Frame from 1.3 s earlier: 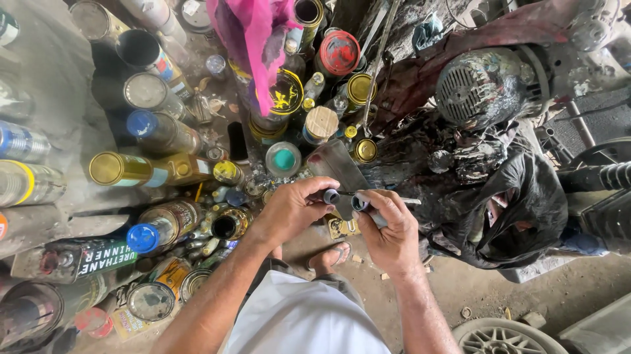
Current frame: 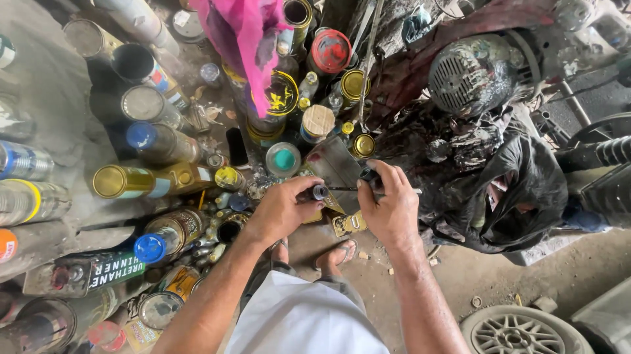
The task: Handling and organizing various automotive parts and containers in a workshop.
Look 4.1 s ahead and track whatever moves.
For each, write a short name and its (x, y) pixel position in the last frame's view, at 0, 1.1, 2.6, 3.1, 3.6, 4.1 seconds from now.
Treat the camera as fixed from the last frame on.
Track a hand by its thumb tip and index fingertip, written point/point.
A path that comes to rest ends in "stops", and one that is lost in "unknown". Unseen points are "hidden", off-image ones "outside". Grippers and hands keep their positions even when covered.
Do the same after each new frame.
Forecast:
small dark bottle: (317, 193) (351, 207) (451, 240) (476, 244) (491, 244) (510, 231)
small dark cap piece: (371, 180) (364, 209) (468, 244) (497, 249) (509, 247) (520, 234)
left hand: (320, 205)/(323, 183) (355, 218)/(363, 197) (453, 248)/(450, 238) (473, 254)/(475, 241) (483, 251)/(483, 241) (504, 235)/(507, 223)
right hand: (361, 182)/(370, 162) (371, 219)/(369, 197) (468, 254)/(472, 230) (489, 261)/(498, 237) (516, 257)/(517, 237) (528, 233)/(524, 224)

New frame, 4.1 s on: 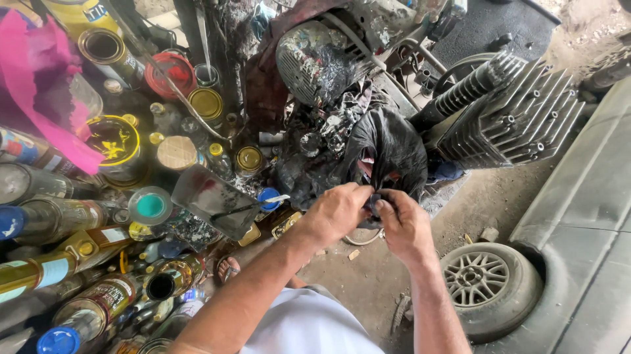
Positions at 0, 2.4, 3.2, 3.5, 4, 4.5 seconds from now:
black plastic bag: (385, 155) (224, 323) outside outside outside outside
left hand: (365, 210)/(364, 198) outside outside outside outside outside

